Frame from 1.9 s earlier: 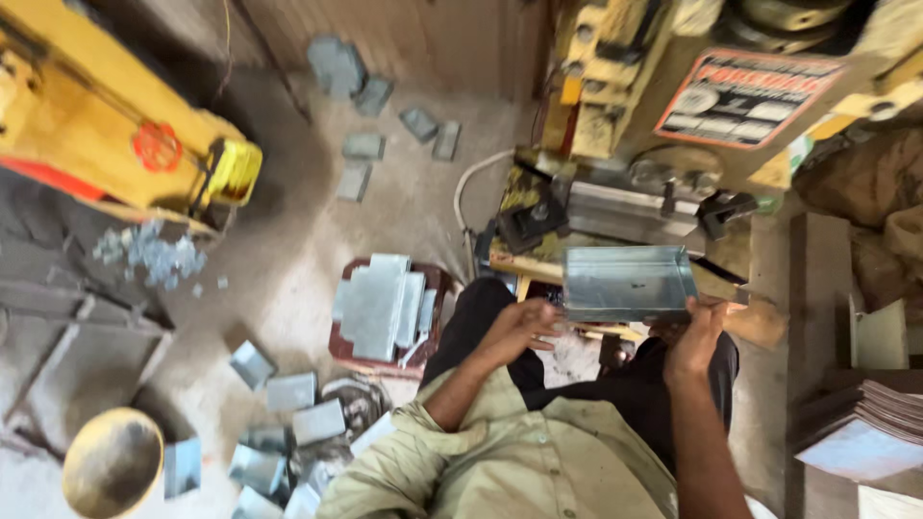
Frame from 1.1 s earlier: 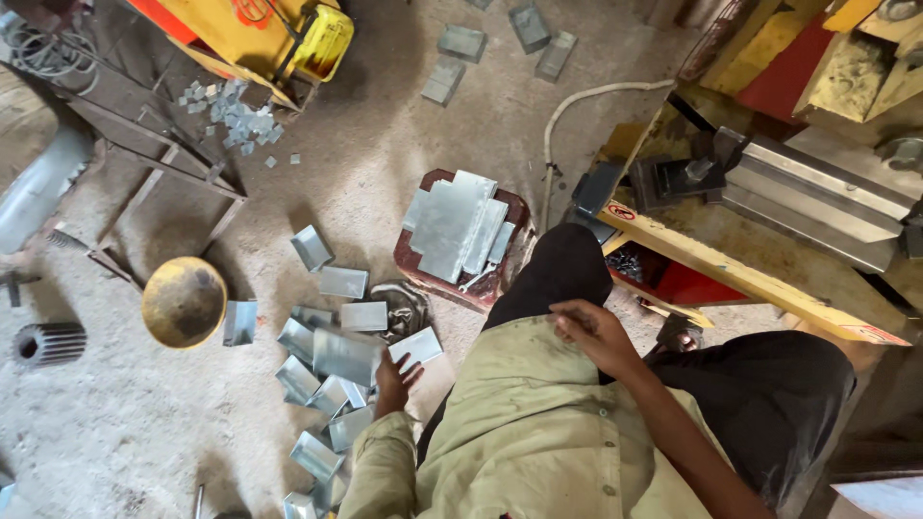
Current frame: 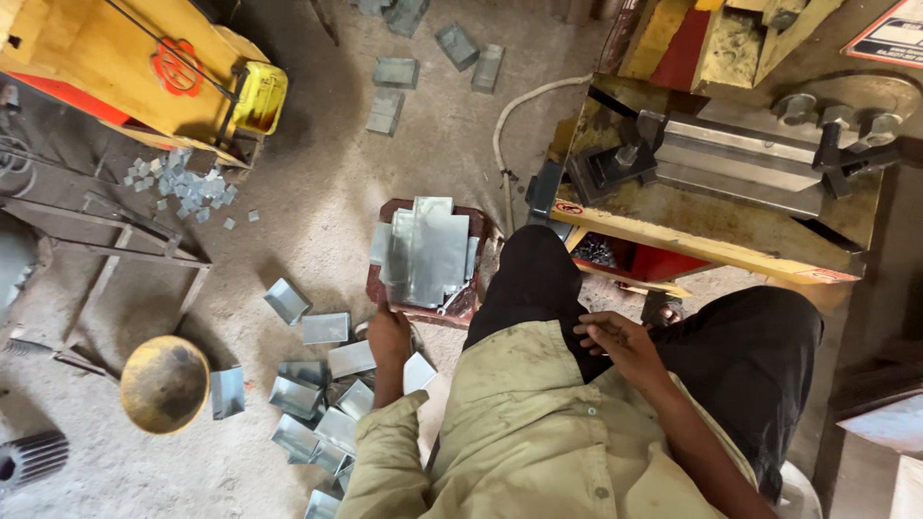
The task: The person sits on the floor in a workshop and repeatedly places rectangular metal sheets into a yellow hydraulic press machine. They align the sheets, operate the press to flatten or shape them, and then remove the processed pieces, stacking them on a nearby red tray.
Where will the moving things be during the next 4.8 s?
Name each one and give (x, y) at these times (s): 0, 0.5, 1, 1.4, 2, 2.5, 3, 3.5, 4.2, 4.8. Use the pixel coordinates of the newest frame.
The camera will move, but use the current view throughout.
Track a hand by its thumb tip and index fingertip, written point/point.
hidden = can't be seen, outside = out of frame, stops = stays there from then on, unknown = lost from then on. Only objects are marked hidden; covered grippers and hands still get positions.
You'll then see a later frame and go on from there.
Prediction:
galvanized metal sheet piece: (430, 254) (475, 238) (789, 249) (840, 244) (838, 239) (795, 210) (818, 242) (819, 227) (857, 193) (839, 202)
left hand: (400, 309)/(389, 306) (410, 299)/(414, 281) (659, 309)/(664, 281) (665, 246)/(661, 255) (661, 221)/(680, 248) (661, 202)/(699, 216) (694, 276)/(686, 232) (666, 244)/(675, 235) (639, 212)/(674, 222) (687, 231)/(678, 206)
right hand: (594, 330)/(583, 322) (629, 337)/(612, 321) (771, 319)/(794, 280) (822, 310)/(838, 279) (891, 288)/(839, 261) (877, 205)/(844, 198) (799, 373)/(770, 362) (826, 279)/(829, 261) (921, 248)/(864, 234) (765, 264)/(752, 254)

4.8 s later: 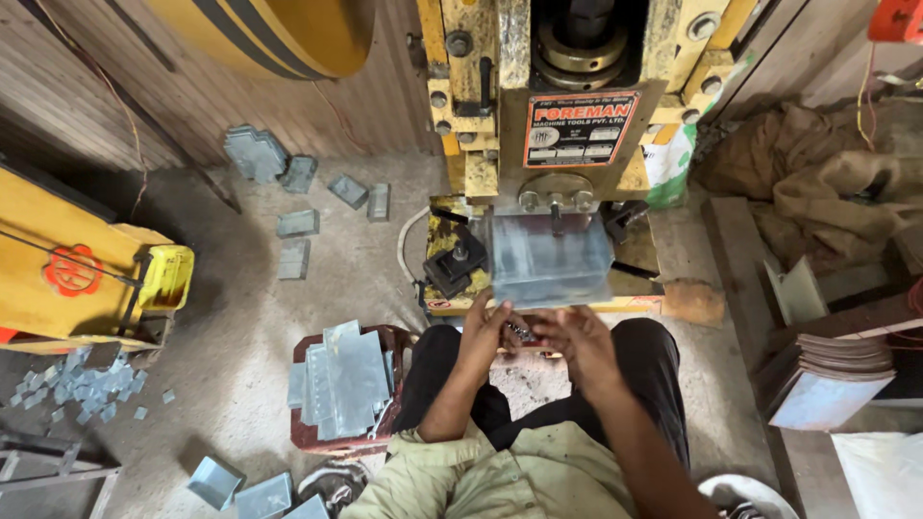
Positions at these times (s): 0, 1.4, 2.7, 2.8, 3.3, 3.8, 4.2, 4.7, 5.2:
galvanized metal sheet piece: (548, 259) (568, 310) (561, 265) (557, 253) (553, 245) (552, 245) (547, 260) (412, 392) outside
left hand: (507, 303)/(502, 287) (511, 310)/(525, 315) (509, 298)/(483, 269) (521, 299)/(489, 265) (503, 283)/(488, 258) (498, 274)/(478, 260) (504, 306)/(486, 278) (396, 409)/(396, 406) outside
right hand: (563, 312)/(558, 307) (667, 295)/(612, 279) (582, 296)/(624, 278) (572, 296)/(609, 261) (583, 280)/(607, 241) (582, 282)/(613, 254) (608, 290)/(605, 270) (464, 407)/(460, 373) (452, 431)/(444, 423)

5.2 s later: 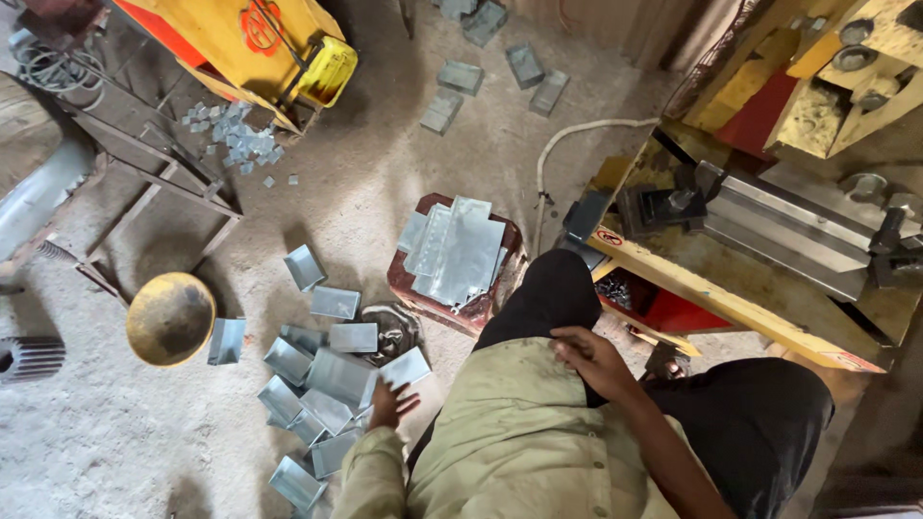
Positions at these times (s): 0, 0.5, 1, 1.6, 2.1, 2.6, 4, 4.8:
galvanized metal sheet piece: (342, 378) (376, 347) (376, 347) (376, 347) hidden hidden hidden hidden
galvanized metal sheet piece: (464, 251) (466, 246) (471, 243) (575, 201) (784, 285) (797, 277) (783, 284) (793, 270)
left hand: (383, 362)/(392, 370) (477, 299)/(435, 271) (464, 264)/(453, 264) (531, 274)/(536, 266) (689, 294)/(692, 296) (715, 276)/(726, 282) (715, 292)/(714, 264) (700, 251)/(707, 287)
right hand: (562, 348)/(554, 336) (609, 361)/(601, 349) (621, 357)/(610, 347) (675, 342)/(666, 311) (803, 346)/(824, 316) (863, 336)/(889, 313) (863, 368)/(888, 351) (910, 332)/(861, 317)

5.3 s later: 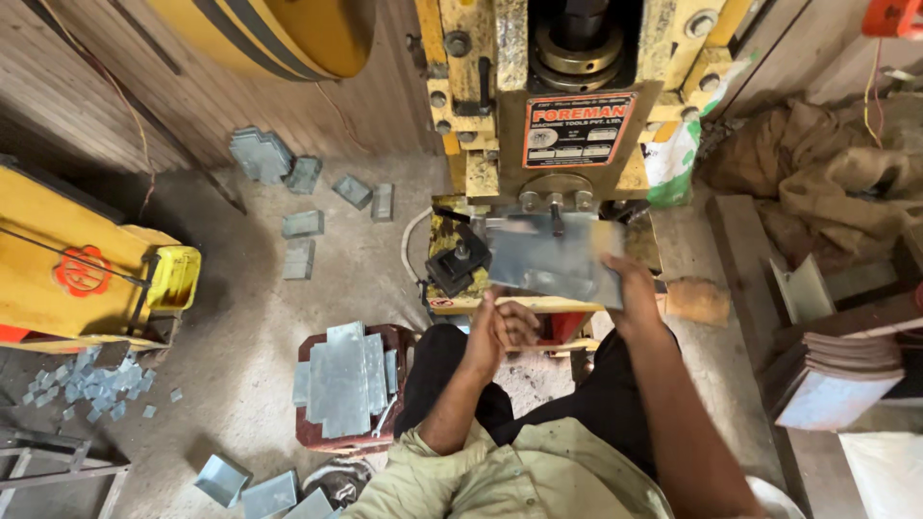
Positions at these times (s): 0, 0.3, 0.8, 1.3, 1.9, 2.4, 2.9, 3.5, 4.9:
galvanized metal sheet piece: (555, 259) (552, 258) (550, 258) (549, 244) (564, 289) (550, 245) (549, 239) (567, 289) (313, 476)
left hand: (485, 289)/(524, 303) (508, 298)/(501, 279) (511, 315)/(523, 320) (553, 251)/(562, 279) (471, 269)/(511, 275) (509, 276)/(497, 247) (506, 270)/(476, 267) (501, 329)/(503, 321) (349, 408)/(349, 417)
right hand: (611, 258)/(607, 257) (563, 305)/(565, 302) (566, 300)/(562, 303) (591, 296)/(579, 288) (619, 281)/(635, 254) (579, 274)/(611, 239) (578, 271)/(616, 242) (613, 292)/(614, 291) (495, 388)/(488, 384)

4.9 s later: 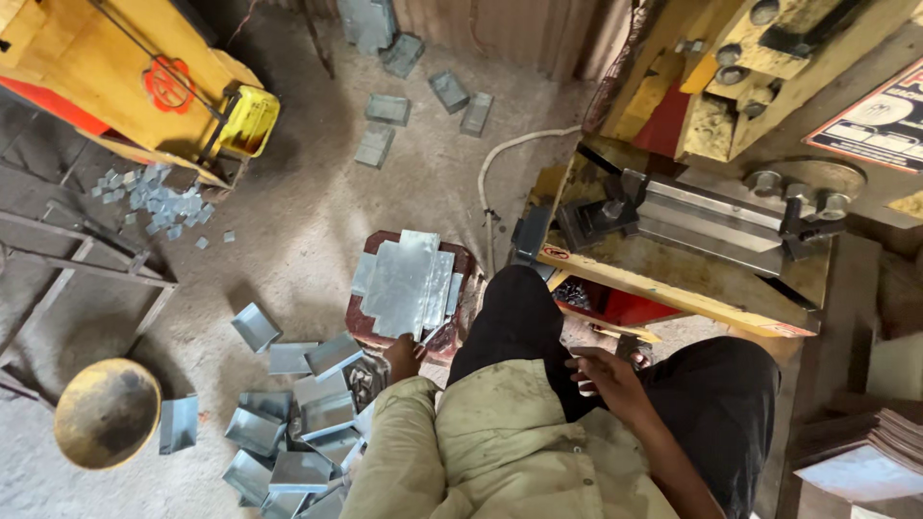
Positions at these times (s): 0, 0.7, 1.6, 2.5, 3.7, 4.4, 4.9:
galvanized metal sheet piece: (408, 285) (406, 281) (436, 284) (424, 294) (684, 317) (728, 297) (738, 291)
left hand: (410, 323)/(405, 331) (402, 314)/(402, 319) (424, 322)/(425, 318) (417, 334)/(418, 332) (586, 386)/(596, 361) (635, 319)/(638, 319) (647, 305)/(649, 286)
right hand: (585, 362)/(574, 354) (603, 479)/(574, 447) outside outside (687, 444)/(663, 392) (770, 364)/(771, 337) (804, 346)/(801, 322)

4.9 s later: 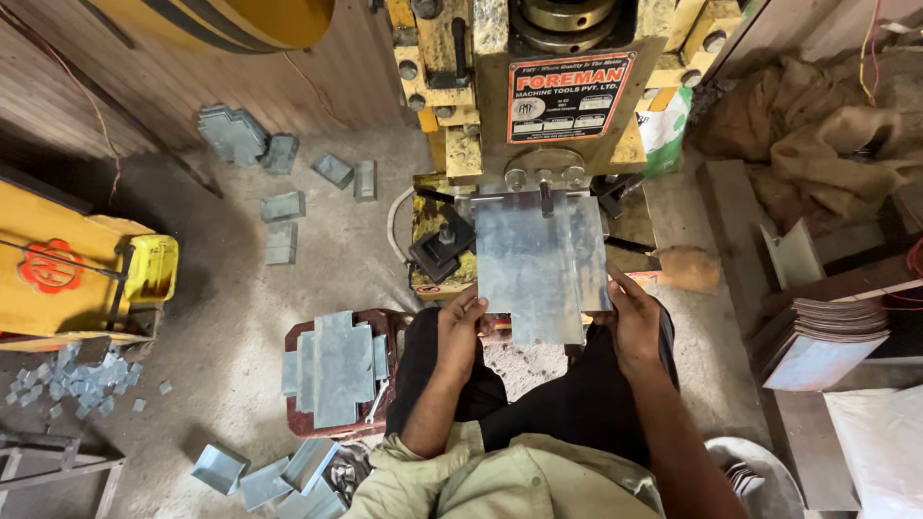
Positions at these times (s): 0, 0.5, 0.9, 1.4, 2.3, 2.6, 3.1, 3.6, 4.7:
galvanized metal sheet piece: (541, 264) (542, 261) (547, 242) (566, 254) (546, 246) (549, 243) (543, 229) stops
left hand: (485, 301)/(487, 285) (460, 283)/(486, 285) (446, 285)/(489, 275) (517, 296)/(502, 261) (491, 279)/(501, 275) (482, 273)/(498, 280) (457, 255)/(510, 286) (495, 277)/(484, 251) (538, 257)/(546, 280)
right hand: (612, 288)/(609, 269) (648, 273)/(608, 263) (647, 233)/(590, 253) (552, 400)/(531, 396) (608, 281)/(610, 255) (634, 261)/(611, 250) (613, 225)/(588, 228) (552, 277)/(540, 279) (613, 272)/(575, 278)

